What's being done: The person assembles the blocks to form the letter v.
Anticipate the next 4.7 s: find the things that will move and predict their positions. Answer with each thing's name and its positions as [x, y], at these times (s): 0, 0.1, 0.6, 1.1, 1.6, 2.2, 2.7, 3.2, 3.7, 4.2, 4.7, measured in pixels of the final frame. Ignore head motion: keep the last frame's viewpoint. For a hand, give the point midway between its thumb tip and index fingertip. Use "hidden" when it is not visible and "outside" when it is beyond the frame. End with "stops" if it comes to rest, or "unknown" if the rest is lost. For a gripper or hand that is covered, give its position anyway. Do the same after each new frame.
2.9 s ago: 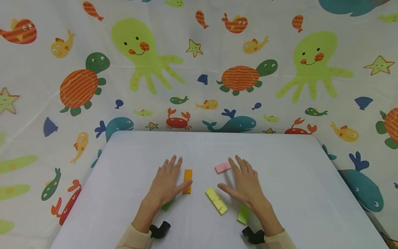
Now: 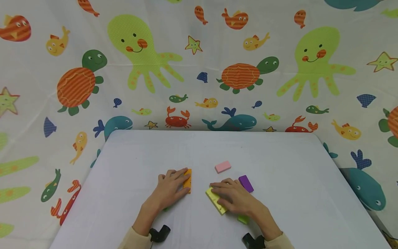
orange block: [188, 181] [188, 181] [187, 181] [186, 182] [186, 181] [186, 183] [190, 186] [194, 188] [197, 190] [200, 193] [203, 196]
yellow block: [216, 201] [216, 201] [216, 201] [218, 199] [219, 197] stops
left hand: [186, 184] [186, 184] [186, 184] [185, 185] [184, 185] [183, 187] [188, 190] [191, 191] [195, 193] [198, 196] [200, 200]

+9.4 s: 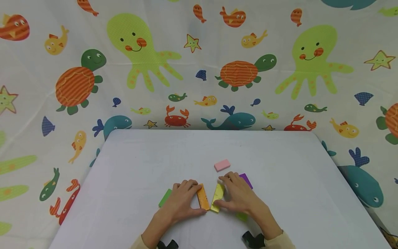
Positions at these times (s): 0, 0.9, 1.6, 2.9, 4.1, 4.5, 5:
lime green block: [243, 216] [243, 216] [244, 206] [241, 204] stops
right hand: [213, 192] [217, 178] [221, 168] stops

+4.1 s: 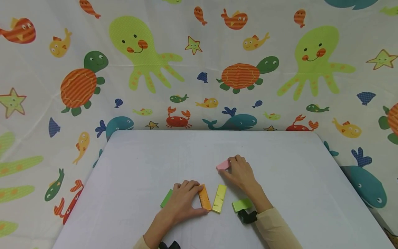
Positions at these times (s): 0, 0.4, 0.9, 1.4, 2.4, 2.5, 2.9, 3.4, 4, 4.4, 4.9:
pink block: [223, 166] [224, 167] [225, 168] [225, 170] [225, 174] [225, 174] [225, 174] [225, 175] stops
right hand: [222, 167] [222, 168] [223, 169] [224, 171] [223, 174] [223, 175] [223, 175] [223, 176] [222, 178] stops

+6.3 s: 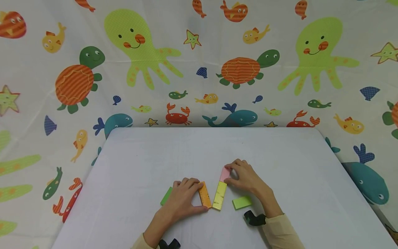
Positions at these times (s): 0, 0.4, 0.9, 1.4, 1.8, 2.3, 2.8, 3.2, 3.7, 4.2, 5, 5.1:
right hand: [222, 175] [221, 175] [222, 174] [225, 173] [229, 172] [234, 171] [238, 172] [240, 175] [242, 177] stops

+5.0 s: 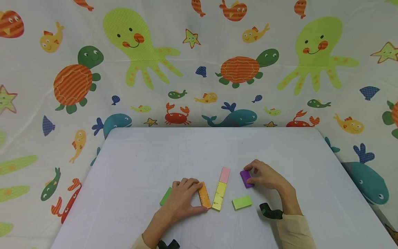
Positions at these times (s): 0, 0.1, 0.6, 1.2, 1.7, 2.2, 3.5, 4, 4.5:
purple block: [247, 179] [247, 179] [247, 177] [246, 175] [244, 172] [242, 170] [240, 167] [238, 166] [236, 164]
right hand: [243, 177] [243, 177] [243, 175] [243, 173] [241, 171] [239, 169] [237, 165] [236, 164] [235, 162]

